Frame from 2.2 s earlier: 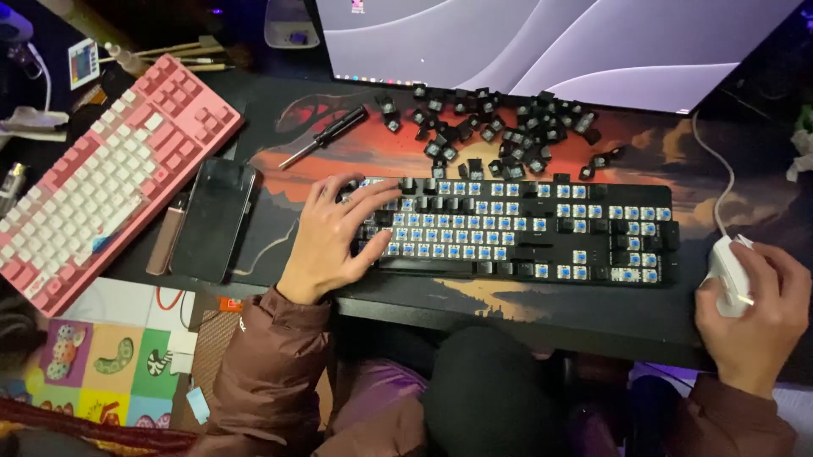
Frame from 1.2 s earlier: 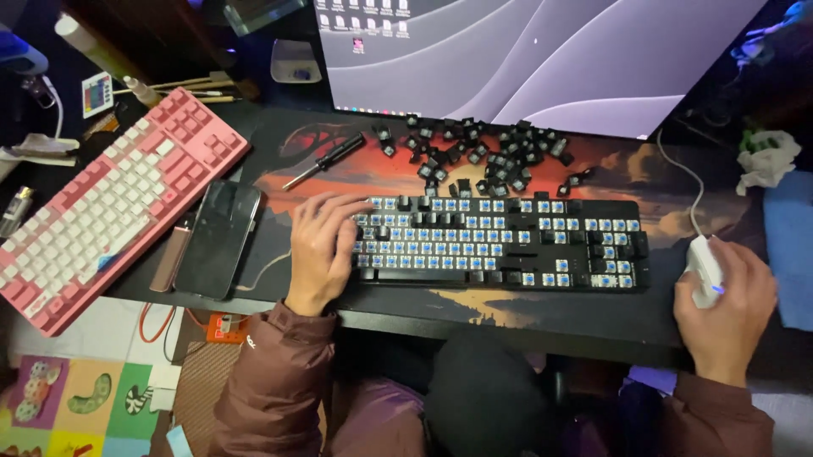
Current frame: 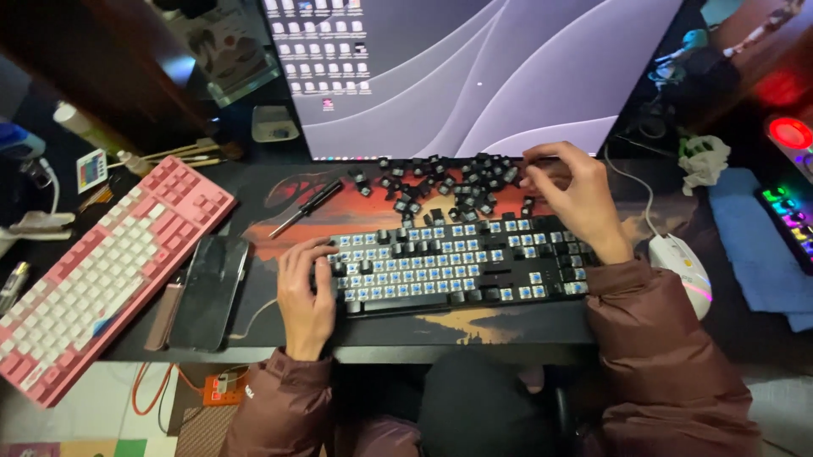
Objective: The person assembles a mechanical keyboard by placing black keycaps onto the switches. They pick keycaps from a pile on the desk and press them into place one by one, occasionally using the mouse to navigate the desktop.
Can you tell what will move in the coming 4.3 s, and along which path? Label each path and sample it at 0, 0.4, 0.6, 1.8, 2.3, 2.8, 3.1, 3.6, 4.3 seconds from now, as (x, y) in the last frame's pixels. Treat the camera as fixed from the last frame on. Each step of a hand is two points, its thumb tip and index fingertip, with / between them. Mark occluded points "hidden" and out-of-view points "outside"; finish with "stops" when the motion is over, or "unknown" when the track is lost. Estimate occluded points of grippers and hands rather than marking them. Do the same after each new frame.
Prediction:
black keycap: (523, 170) (546, 159) (555, 158) (575, 202) (585, 239) (584, 245) stops
right hand: (526, 175)/(521, 162) (543, 172)/(547, 149) (551, 174)/(555, 147) (573, 211)/(579, 205) (592, 244)/(594, 235) (590, 254)/(592, 244) (592, 254)/(595, 243) (601, 252)/(594, 237) (630, 260)/(616, 234)

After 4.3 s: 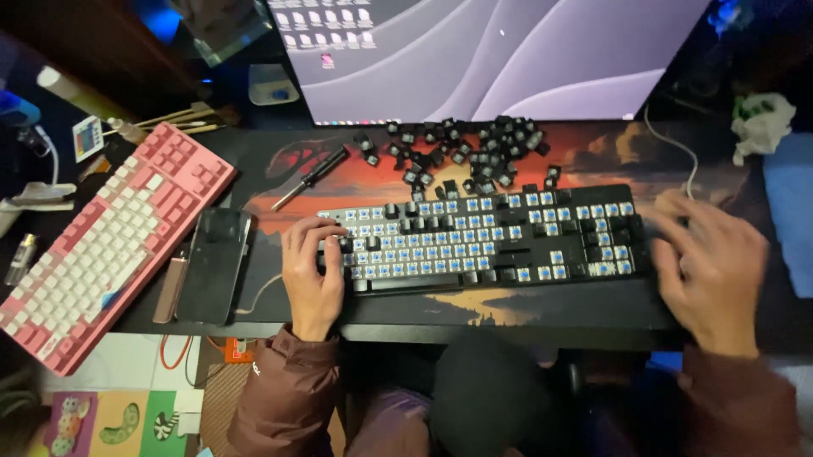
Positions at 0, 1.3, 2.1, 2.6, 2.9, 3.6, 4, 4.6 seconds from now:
right hand: (665, 241)/(651, 212) (697, 245)/(711, 206) (699, 250)/(716, 211) (703, 250)/(719, 215) (698, 250)/(714, 216) (700, 253)/(716, 218) (696, 260)/(704, 220) (693, 260)/(701, 223)

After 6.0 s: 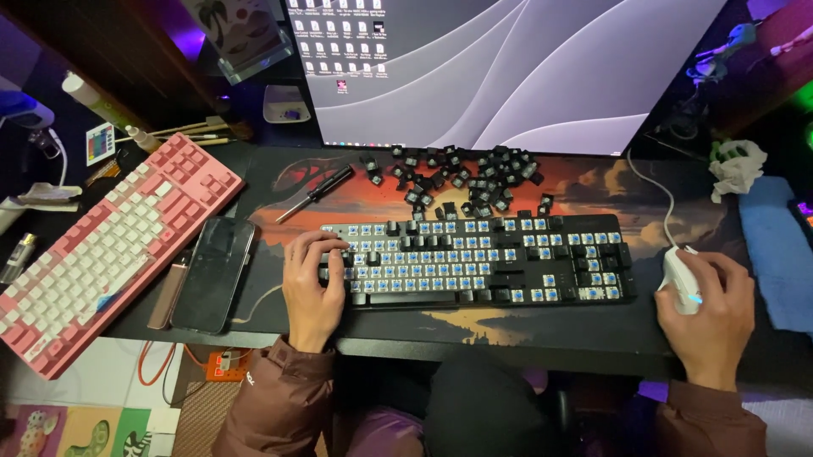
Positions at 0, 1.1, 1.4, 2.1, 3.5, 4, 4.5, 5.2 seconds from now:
right hand: (673, 289)/(682, 255) (681, 288)/(691, 253) (682, 290)/(690, 254) (686, 287)/(697, 255) (678, 289)/(689, 256) (678, 286)/(690, 255) (681, 273)/(690, 250) (490, 190)/(482, 171)

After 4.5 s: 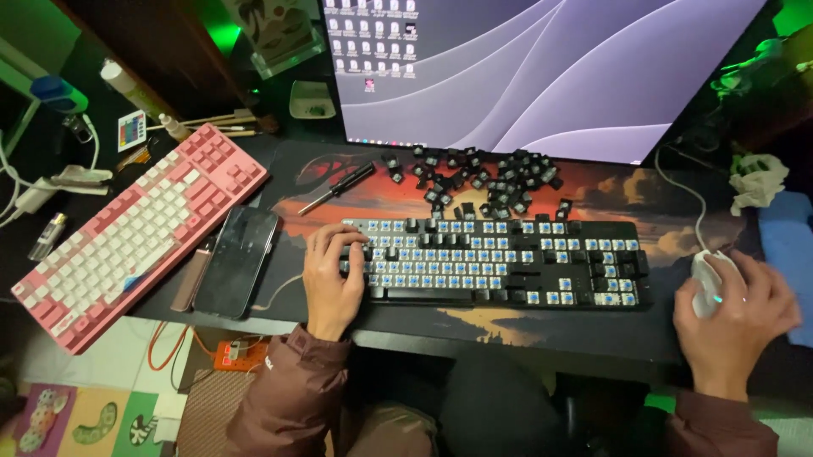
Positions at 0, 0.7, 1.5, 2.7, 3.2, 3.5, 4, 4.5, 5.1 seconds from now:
white computer mouse: (711, 283) (714, 292) (695, 273) (690, 294) (701, 294) (703, 294) (707, 300) stops
black keycap: hidden hidden hidden hidden hidden hidden hidden (476, 171) (506, 202)
right hand: (699, 282)/(710, 260) (510, 191)/(503, 172) (679, 264)/(693, 233) (683, 303)/(697, 270) (694, 303)/(705, 272) (697, 295)/(717, 269) (503, 200)/(492, 172) (483, 188)/(473, 164) (525, 200)/(510, 189)

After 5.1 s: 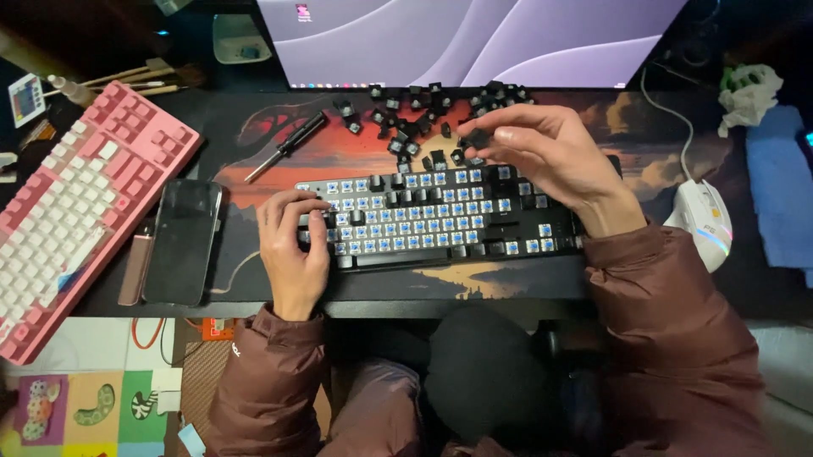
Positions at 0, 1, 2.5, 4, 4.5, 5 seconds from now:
black keycap: (476, 137) (367, 246) stops
black keycap: hidden hidden (390, 154) (390, 215) (404, 227) (401, 228)
left hand: (314, 210)/(329, 209) (304, 212)/(328, 209) (317, 214)/(324, 206) (355, 224)/(334, 218) (354, 224)/(342, 201) (361, 228)/(355, 203)
right hand: (498, 133)/(480, 120) (371, 248)/(363, 243) (399, 157)/(386, 132) (401, 226)/(385, 201) (411, 233)/(403, 219) (409, 230)/(409, 230)

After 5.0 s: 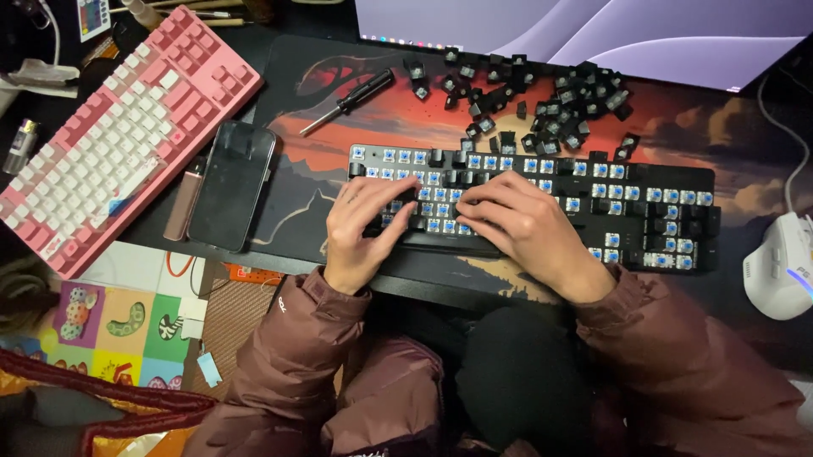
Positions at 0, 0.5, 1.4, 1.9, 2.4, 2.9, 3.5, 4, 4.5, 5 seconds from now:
black keycap: hidden hidden hidden hidden (464, 78) (476, 148) (438, 174) stops
left hand: (415, 201)/(417, 174) (421, 206)/(415, 185) (407, 201)/(398, 200) (405, 204)/(388, 213) (364, 186)/(370, 177) (366, 187)/(374, 179) (362, 177)/(380, 184) (365, 179)/(381, 187) (364, 178)/(380, 190) (370, 186)/(378, 185)
right hand: (465, 211)/(464, 211) (459, 215)/(466, 215) (483, 189)/(482, 187) (487, 117)/(491, 92) (468, 86)/(458, 63) (484, 172)/(468, 138) (440, 182)/(434, 165) (436, 179)/(433, 169) (435, 183)/(437, 174) (456, 95)/(444, 82)

